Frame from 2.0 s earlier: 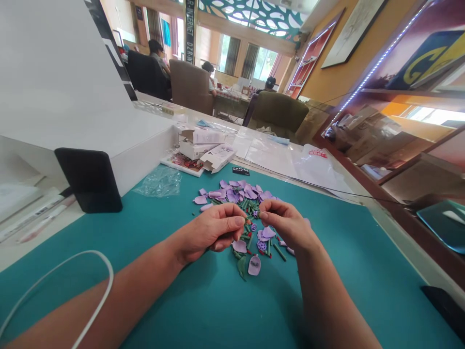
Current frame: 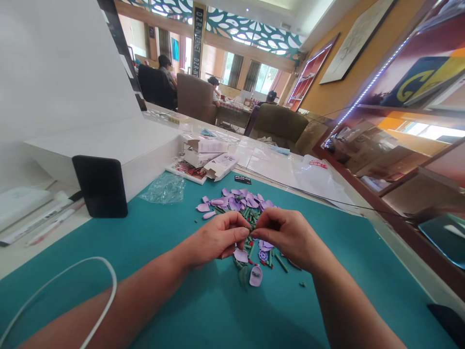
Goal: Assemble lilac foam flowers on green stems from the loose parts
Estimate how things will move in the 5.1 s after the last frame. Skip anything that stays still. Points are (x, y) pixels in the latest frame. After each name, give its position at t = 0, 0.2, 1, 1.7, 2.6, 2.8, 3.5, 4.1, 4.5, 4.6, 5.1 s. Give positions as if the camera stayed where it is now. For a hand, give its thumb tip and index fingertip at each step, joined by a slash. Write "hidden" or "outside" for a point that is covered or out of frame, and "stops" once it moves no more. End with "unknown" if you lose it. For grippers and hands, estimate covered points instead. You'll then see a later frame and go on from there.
long green flower stem: (227, 246) (226, 246) (225, 245) (226, 244) (210, 239) (212, 234) (212, 237) (211, 249) (214, 250) (212, 250) (211, 256)
small green connector piece: (251, 233) (252, 229) (248, 227) (249, 227) (228, 200) (226, 198) (228, 199) (232, 205) hidden hidden hidden
small green stem cap: hidden hidden hidden hidden hidden hidden hidden (253, 218) (242, 196) (239, 200) (239, 208)
left hand: (253, 232)/(247, 233) (252, 231)/(247, 232) (251, 230)/(246, 231) (251, 223)/(245, 228) (232, 197)/(227, 203) (229, 194)/(225, 202) (231, 195)/(228, 203) (235, 201)/(229, 209) (237, 208)/(234, 218) (237, 209)/(235, 220) (238, 212)/(237, 222)
right hand: (252, 232)/(260, 236) (254, 228)/(258, 237) (250, 228)/(248, 229) (247, 229)/(242, 227) (269, 223)/(265, 223) (266, 225)/(260, 225) (249, 240)/(246, 246) (251, 223)/(254, 223) (244, 201)/(245, 192) (241, 203)/(244, 195) (241, 210)/(247, 209)

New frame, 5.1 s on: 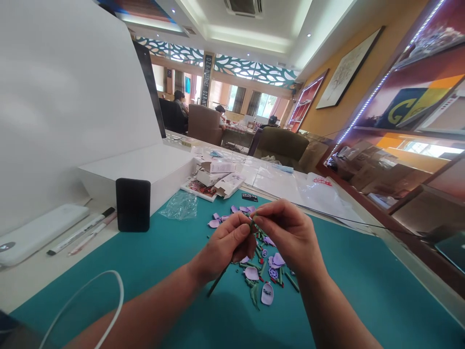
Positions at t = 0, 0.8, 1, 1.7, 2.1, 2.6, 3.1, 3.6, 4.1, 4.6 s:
long green flower stem: (230, 259) (229, 262) (230, 261) (239, 254) (240, 259) (241, 257) (238, 250) (234, 251) (223, 238) (211, 246)
left hand: (252, 222)/(250, 232) (253, 226)/(252, 236) (253, 226)/(253, 236) (257, 233)/(258, 240) (262, 238)/(257, 251) (261, 237)/(255, 251) (257, 229)/(257, 234) (264, 244)/(262, 247) (250, 237)/(246, 240) (245, 244)/(243, 246)
right hand: (254, 220)/(259, 220) (257, 224)/(260, 227) (257, 225)/(260, 227) (260, 217)/(261, 214) (262, 222)/(265, 223) (263, 221)/(267, 221) (272, 226)/(263, 218) (270, 239)/(267, 242) (291, 235)/(288, 239) (259, 251)/(253, 253)

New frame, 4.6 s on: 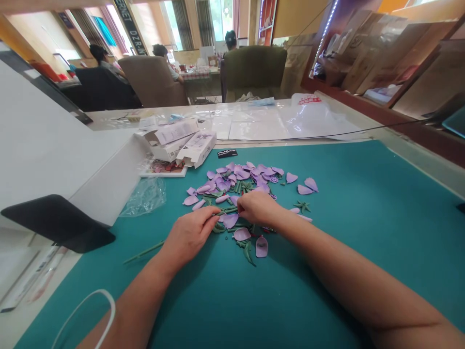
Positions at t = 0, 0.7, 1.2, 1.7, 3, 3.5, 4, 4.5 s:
long green flower stem: (178, 237) (180, 236) (178, 235) (179, 234) (177, 237) (175, 238) (170, 240) (169, 239)
right hand: (245, 211)/(240, 214) (245, 208)/(240, 210) (234, 214)/(227, 218) (229, 213)/(227, 217) (228, 213)/(227, 219) (226, 213)/(225, 219) (255, 176)/(255, 182) (306, 164)/(299, 166)

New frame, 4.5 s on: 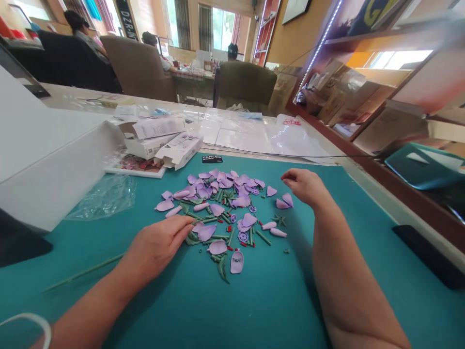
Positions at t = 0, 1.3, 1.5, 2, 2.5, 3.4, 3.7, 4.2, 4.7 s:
long green flower stem: (129, 254) (127, 255) (124, 256) (124, 255) (121, 257) stops
green star-shaped calyx: (280, 221) (272, 214) (266, 208) (186, 219) (182, 220) (178, 226) (180, 225) (185, 220) (191, 219)
left hand: (191, 225)/(194, 226) (190, 226)/(196, 226) (191, 226)/(196, 227) (185, 223)/(196, 214) (185, 222)/(196, 216) (185, 223)/(189, 229) (186, 224)/(187, 235) (185, 223)/(188, 231) (188, 224)/(192, 228)
right hand: (286, 181)/(279, 182) (280, 218)/(272, 212) (269, 205)/(265, 206) (199, 208)/(206, 210) (198, 215)/(205, 217) (198, 223)/(201, 225) (198, 224)/(201, 227) (196, 216)/(198, 217) (196, 220)/(196, 220)

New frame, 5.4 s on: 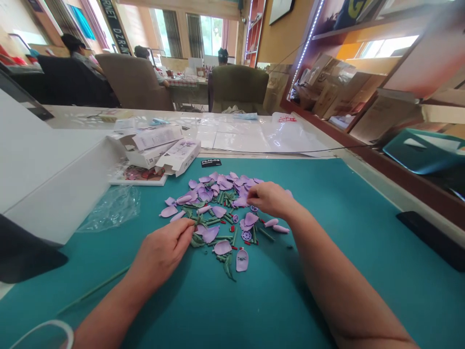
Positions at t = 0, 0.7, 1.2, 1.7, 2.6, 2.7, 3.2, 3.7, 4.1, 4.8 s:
long green flower stem: (132, 267) (126, 268) (131, 262) (129, 263) (137, 255) (138, 254) (137, 255) (137, 256) (137, 256) (142, 257)
green star-shaped calyx: (198, 225) (194, 221) (192, 216) (192, 218) (196, 220) (195, 221) (199, 225) stops

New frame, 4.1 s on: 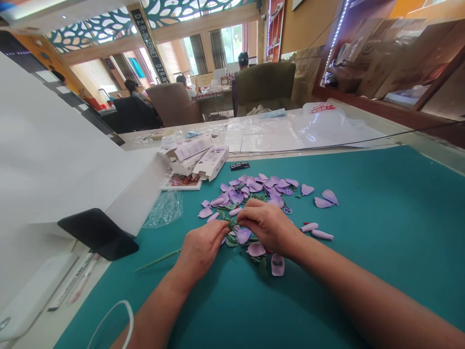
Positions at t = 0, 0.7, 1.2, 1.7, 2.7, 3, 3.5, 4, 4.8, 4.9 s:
short green plastic piece: hidden hidden hidden hidden hidden hidden hidden (262, 227) (241, 218) (241, 220)
right hand: (242, 219)/(238, 226) (239, 225)/(240, 232) (239, 225)/(238, 231) (240, 222)/(237, 225) (240, 220)/(240, 227) (276, 197)/(275, 202) (268, 227)/(265, 230) (267, 230)/(266, 235) (242, 215)/(243, 216) (242, 217)/(243, 218)

